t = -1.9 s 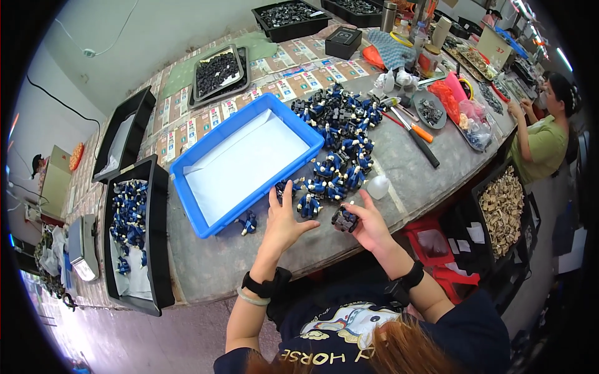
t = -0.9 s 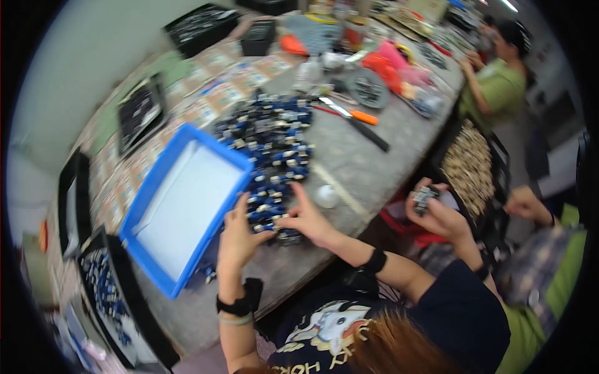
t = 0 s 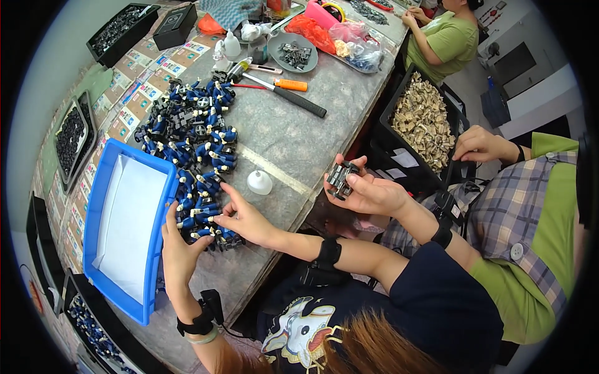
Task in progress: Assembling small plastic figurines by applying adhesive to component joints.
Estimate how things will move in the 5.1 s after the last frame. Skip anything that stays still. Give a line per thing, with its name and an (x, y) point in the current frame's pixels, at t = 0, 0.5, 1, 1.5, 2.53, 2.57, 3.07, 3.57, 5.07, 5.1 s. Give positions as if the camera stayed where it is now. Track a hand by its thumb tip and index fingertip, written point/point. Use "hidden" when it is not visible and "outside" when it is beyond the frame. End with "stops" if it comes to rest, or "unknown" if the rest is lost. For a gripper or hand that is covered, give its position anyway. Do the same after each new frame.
black toy chassis with wheels: (342, 180) (342, 180) (342, 180) (342, 180) (321, 207) (321, 206) (322, 204) (385, 170) hidden hidden
left hand: (208, 242)/(174, 204) (206, 241)/(173, 202) (246, 246)/(235, 227) (332, 211)/(319, 191) (308, 219)/(306, 202) (307, 219)/(305, 201) (317, 222)/(310, 199) (306, 231)/(293, 202) (219, 241)/(177, 210) (218, 241)/(178, 210)
right hand: (217, 220)/(224, 183) (217, 221)/(222, 184) (218, 219)/(223, 185) (221, 215)/(225, 183) (213, 217)/(217, 183) (212, 216)/(216, 182) (216, 219)/(219, 185) (220, 219)/(225, 187) (218, 218)/(210, 172) (217, 220)/(208, 173)

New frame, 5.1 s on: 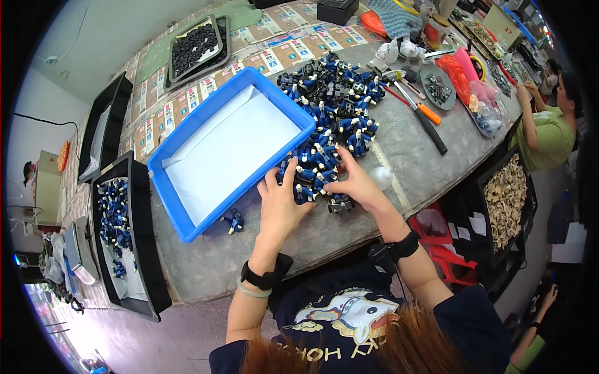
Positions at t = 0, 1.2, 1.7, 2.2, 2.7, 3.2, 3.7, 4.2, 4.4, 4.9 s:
small white glue bottle: (381, 177) (381, 177) (381, 177) (381, 177) (382, 171) (454, 137) stops
bunch of blue and black figurines: (316, 175) (321, 182) (231, 151) stops
bunch of blue and black figurines: hidden hidden hidden (344, 132) (344, 132) (344, 132) (348, 132) (338, 127) (339, 128) (264, 117)
left hand: (311, 208)/(293, 161) (301, 194)/(305, 175) (217, 164)/(218, 143) (229, 163)/(223, 145) (311, 179)/(288, 147) (332, 176)/(302, 130) (336, 166)/(310, 116) (346, 150)/(319, 122) (346, 149)/(325, 123) (271, 130)/(250, 116)
right hand: (325, 189)/(334, 146) (326, 192)/(338, 150) (232, 155)/(242, 116) (246, 182)/(240, 130) (371, 178)/(381, 162) (445, 138)/(455, 133) (362, 149)/(372, 94) (347, 129)/(351, 105) (348, 123)/(345, 111) (271, 105)/(277, 90)

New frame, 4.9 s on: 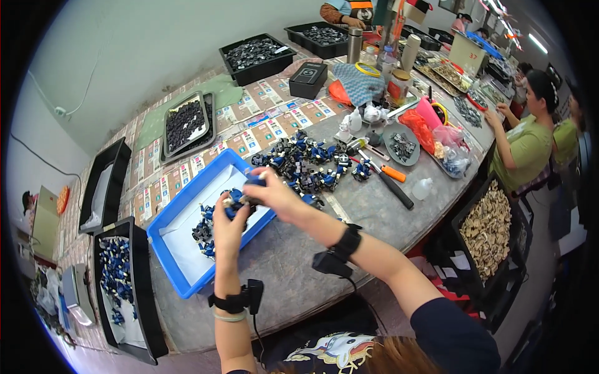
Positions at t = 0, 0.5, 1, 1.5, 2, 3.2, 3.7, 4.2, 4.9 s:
bunch of blue and black figurines: hidden (324, 188) (331, 192) (336, 194) (337, 190) (226, 213) (226, 213) (226, 213) hidden
bunch of blue and black figurines: hidden hidden hidden hidden (299, 172) (299, 172) (320, 180) (317, 174) (202, 215)
left hand: (248, 208)/(231, 195) (307, 230)/(297, 205) (331, 225)/(309, 188) (343, 217)/(317, 182) (351, 213)/(337, 180) (322, 228)/(296, 201) (330, 200)/(287, 183) (335, 198)/(303, 174) (200, 227)/(171, 215)
right hand: (245, 188)/(251, 173) (343, 149)/(352, 129) (333, 176)/(330, 161) (327, 173)/(326, 158) (333, 176)/(333, 168) (285, 136)/(291, 113) (307, 170)/(305, 155) (305, 158)/(306, 147) (209, 194)/(209, 175)

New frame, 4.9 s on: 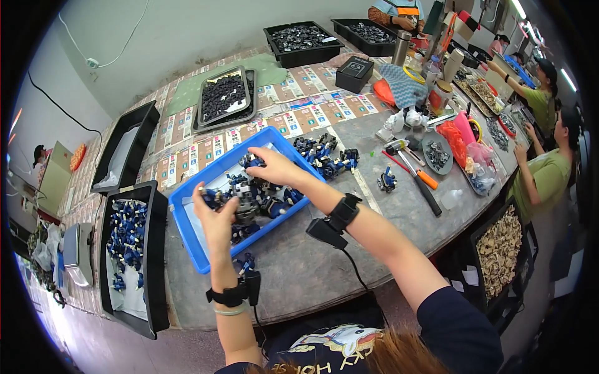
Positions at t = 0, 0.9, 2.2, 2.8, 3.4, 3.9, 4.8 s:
bunch of blue and black figurines: (238, 189) (233, 204) (233, 204) (233, 204) hidden hidden hidden
bunch of blue and black figurines: (320, 154) (326, 156) (271, 168) (271, 168) hidden hidden hidden
bunch of blue and black figurines: hidden hidden (317, 161) (324, 164) (330, 143) (268, 197) (270, 185)
blue rider figurine: hidden hidden hidden hidden hidden (264, 204) (296, 269)
left hand: (235, 200)/(204, 183) (234, 229)/(222, 218) (234, 239)/(223, 230) (233, 237)/(223, 229) (227, 239)/(219, 230) (258, 208)/(259, 203) (294, 276)/(289, 267)
right hand: (250, 168)/(251, 149) (331, 175)/(309, 149) (287, 141)/(283, 120) (332, 181)/(311, 160) (337, 154)/(323, 133) (274, 205)/(249, 188) (375, 192)/(382, 153)

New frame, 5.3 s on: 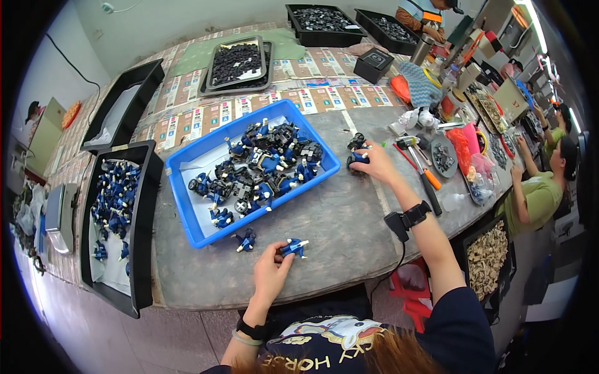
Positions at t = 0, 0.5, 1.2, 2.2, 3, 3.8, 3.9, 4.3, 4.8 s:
bunch of blue and black figurines: (358, 154) (358, 142) (359, 144) (360, 141) (256, 146) hidden hidden hidden hidden
left hand: (292, 256)/(285, 245) (293, 255)/(286, 245) (295, 245)/(284, 227) (244, 189)/(236, 173) (216, 183)/(208, 166) (217, 221)/(217, 211) (231, 225)/(233, 217) (295, 255)/(291, 239) (205, 272)/(197, 267)
right hand: (352, 168)/(355, 153) (353, 143)/(360, 133) (350, 144)/(365, 145) (349, 133)/(359, 139) (264, 143)/(267, 131) (257, 177)/(248, 148) (258, 182)/(249, 160) (321, 182)/(319, 161) (266, 189)/(261, 194)

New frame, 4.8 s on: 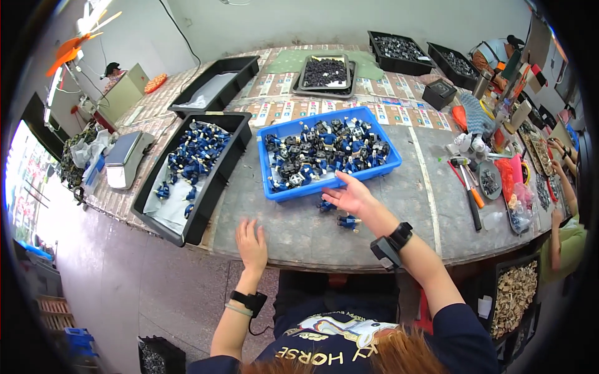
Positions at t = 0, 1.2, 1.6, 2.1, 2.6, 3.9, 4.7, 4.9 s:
blue plastic tray: (328, 152) (298, 116) (133, 182) (60, 293) hidden hidden hidden hidden
left hand: (264, 230)/(259, 224) (281, 235)/(279, 232) (202, 330)/(209, 329) outside outside unknown
right hand: (339, 174)/(332, 180) (339, 142)/(329, 147) (152, 212)/(158, 213) (59, 278)/(61, 282) (83, 360)/(94, 369) unknown

